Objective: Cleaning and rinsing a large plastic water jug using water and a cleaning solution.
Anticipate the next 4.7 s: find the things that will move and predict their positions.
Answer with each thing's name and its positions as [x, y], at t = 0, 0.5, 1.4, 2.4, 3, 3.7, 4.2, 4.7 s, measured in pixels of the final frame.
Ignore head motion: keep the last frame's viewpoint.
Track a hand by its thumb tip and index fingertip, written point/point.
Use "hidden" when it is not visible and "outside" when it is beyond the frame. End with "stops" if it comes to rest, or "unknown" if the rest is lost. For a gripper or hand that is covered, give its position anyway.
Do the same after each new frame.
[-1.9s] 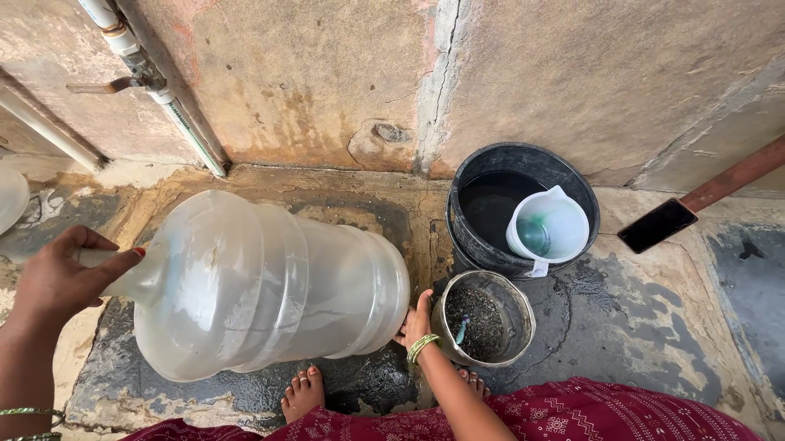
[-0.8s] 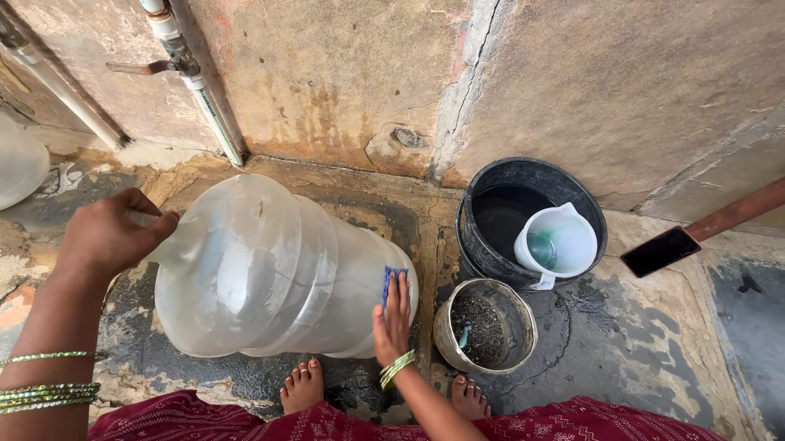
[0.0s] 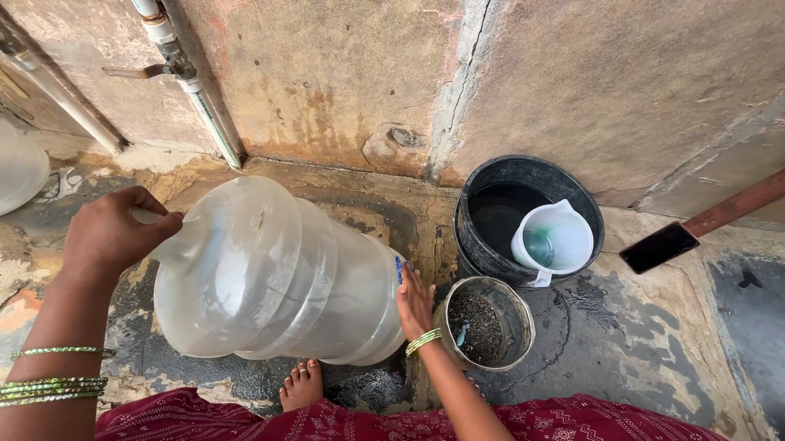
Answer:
blue scrub pad: [400, 269] [401, 330] [393, 289] [398, 313] [396, 303] [397, 302] [399, 296] [402, 280]
left hand: [181, 224]/[157, 218] [173, 224]/[150, 219] [173, 226]/[149, 221] [201, 216]/[179, 208] [191, 218]/[170, 211] [192, 220]/[168, 212] [194, 221]/[170, 214] [201, 220]/[178, 216]
right hand: [406, 287]/[413, 262] [372, 369]/[405, 328] [400, 297]/[386, 287] [399, 323]/[395, 308] [393, 321]/[392, 298] [393, 321]/[394, 296] [395, 316]/[395, 293] [402, 298]/[399, 273]

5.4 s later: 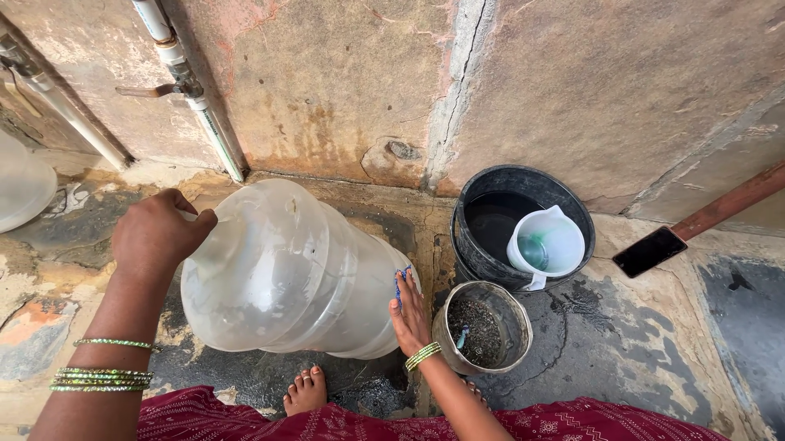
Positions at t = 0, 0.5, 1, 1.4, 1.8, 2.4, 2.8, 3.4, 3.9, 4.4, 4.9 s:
large translucent plastic water jug: [294, 273] [304, 268] [296, 277] [295, 276] [299, 280] [309, 280] [303, 275] [309, 282] [311, 280] [326, 276] [341, 273]
blue scrub pad: [402, 283] [369, 295] [394, 274] [354, 283] [370, 272] [378, 255] [327, 321] [325, 318] [371, 267] [376, 286] [392, 316]
left hand: [211, 221]/[187, 216] [235, 214]/[199, 203] [227, 236]/[200, 212] [225, 226]/[183, 212] [232, 227]/[202, 213] [253, 224]/[229, 210] [237, 223]/[212, 210] [254, 223]/[231, 213] [257, 226]/[230, 212] [278, 220]/[222, 201] [299, 205]/[269, 189]
right hand: [395, 302]/[400, 273] [349, 338]/[377, 289] [391, 293]/[405, 264] [348, 336]/[364, 275] [370, 309]/[375, 266] [377, 295]/[382, 246] [305, 405]/[309, 333] [295, 403]/[309, 331] [351, 322]/[374, 263] [348, 353]/[378, 283] [390, 329]/[388, 312]

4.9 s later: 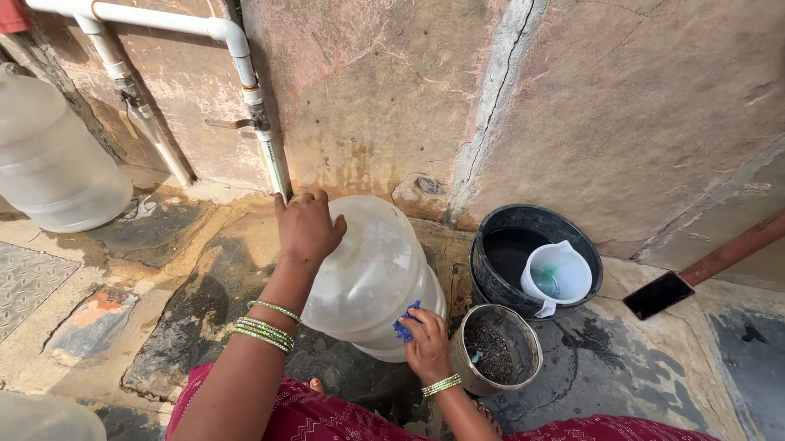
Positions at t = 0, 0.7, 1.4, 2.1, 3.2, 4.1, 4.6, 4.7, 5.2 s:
large translucent plastic water jug: [368, 277] [368, 281] [361, 285] [356, 292] [356, 277] [353, 297] [361, 302] [358, 301] [366, 286]
blue scrub pad: [407, 322] [425, 291] [383, 224] [329, 301] [414, 301] [343, 306] [350, 225] [362, 215] [332, 290]
left hand: [340, 218]/[318, 204] [365, 229]/[360, 222] [370, 245]/[361, 235] [338, 235]/[339, 229] [334, 230]/[331, 228] [326, 228]/[310, 225] [334, 228]/[324, 226] [331, 228]/[321, 228] [352, 232]/[323, 229]
right hand: [404, 334]/[404, 318] [417, 293]/[420, 280] [381, 223]/[378, 211] [292, 357]/[304, 313] [387, 329]/[422, 289] [321, 352]/[330, 301] [347, 222]/[346, 219] [362, 214]/[363, 211] [299, 365]/[317, 303]

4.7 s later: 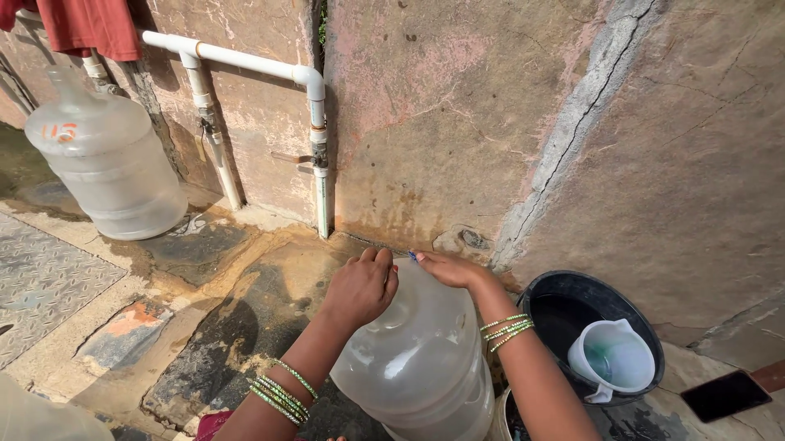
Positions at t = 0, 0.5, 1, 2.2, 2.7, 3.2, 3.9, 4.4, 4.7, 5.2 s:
large translucent plastic water jug: [411, 349] [418, 333] [424, 328] [406, 306] [395, 316] [388, 317] [390, 326] [383, 321] [376, 319] [376, 315]
blue scrub pad: [415, 256] [380, 330] hidden [457, 329] [465, 313] [445, 301] [461, 312] [433, 306] [462, 334] [448, 333]
left hand: [392, 269]/[382, 268] [411, 275]/[381, 268] [432, 283]/[403, 268] [377, 253]/[356, 244] [376, 265]/[369, 256] [358, 271]/[348, 270] [380, 303]/[355, 292] [356, 315]/[326, 293] [316, 310]/[308, 279] [314, 307]/[306, 278]
right hand: [417, 256]/[415, 251] [340, 406]/[363, 341] [334, 392]/[339, 340] [427, 359]/[461, 323] [463, 339]/[470, 305] [445, 337]/[449, 294] [484, 315]/[458, 301] [450, 337]/[435, 291] [460, 342]/[465, 325] [430, 358]/[454, 328]

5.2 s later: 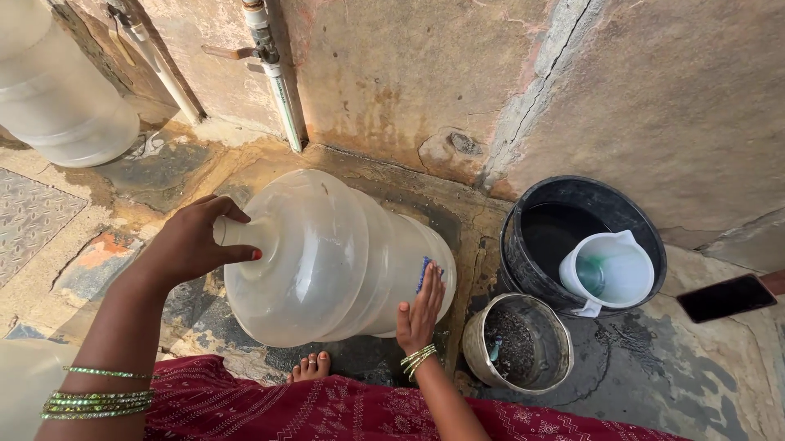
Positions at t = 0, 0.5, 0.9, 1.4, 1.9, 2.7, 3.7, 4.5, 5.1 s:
blue scrub pad: [424, 272] [448, 310] [402, 242] [423, 258] [433, 275] [449, 304] [389, 289] [430, 288] [419, 291]
left hand: [254, 259]/[243, 224] [256, 227]/[222, 206] [263, 213]/[230, 205] [258, 214]/[226, 204] [266, 219]/[234, 200] [280, 211]/[255, 188] [269, 226]/[212, 185] [296, 225]/[279, 177] [276, 224]/[249, 193]
right hand: [403, 302]/[433, 264] [476, 288]/[448, 296] [406, 265]/[408, 236] [431, 270]/[431, 255] [414, 302]/[435, 269] [444, 310]/[454, 300] [390, 298]/[391, 289] [429, 294]/[435, 288] [414, 298]/[420, 292]

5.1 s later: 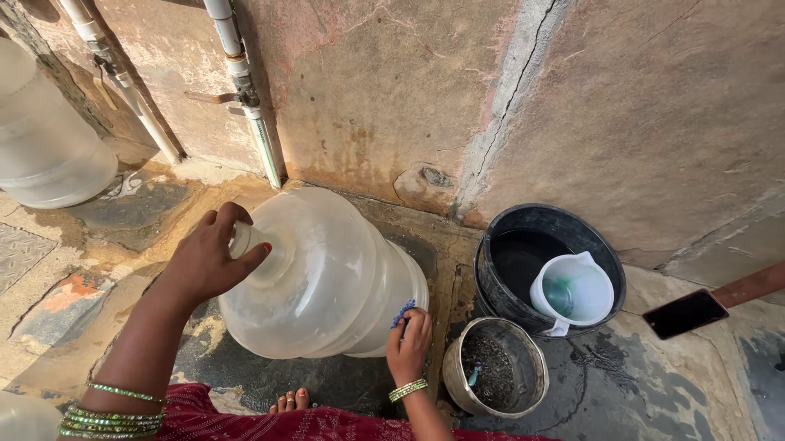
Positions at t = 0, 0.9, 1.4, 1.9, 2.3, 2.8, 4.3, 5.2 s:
blue scrub pad: [404, 314] [433, 314] [354, 294] [422, 274] [424, 276] [441, 280] [380, 311] [396, 345]
left hand: [268, 250]/[243, 222] [246, 231]/[207, 223] [240, 229]/[200, 214] [244, 236]/[213, 218] [248, 236]/[219, 216] [250, 239]/[225, 217] [241, 234]/[211, 221] [229, 227]/[192, 224]
right hand: [400, 321]/[405, 315] [435, 316]/[432, 312] [358, 293]/[359, 289] [422, 284]/[425, 272] [427, 278]/[429, 271] [446, 278]/[444, 271] [382, 317]/[385, 308] [407, 336]/[409, 331]

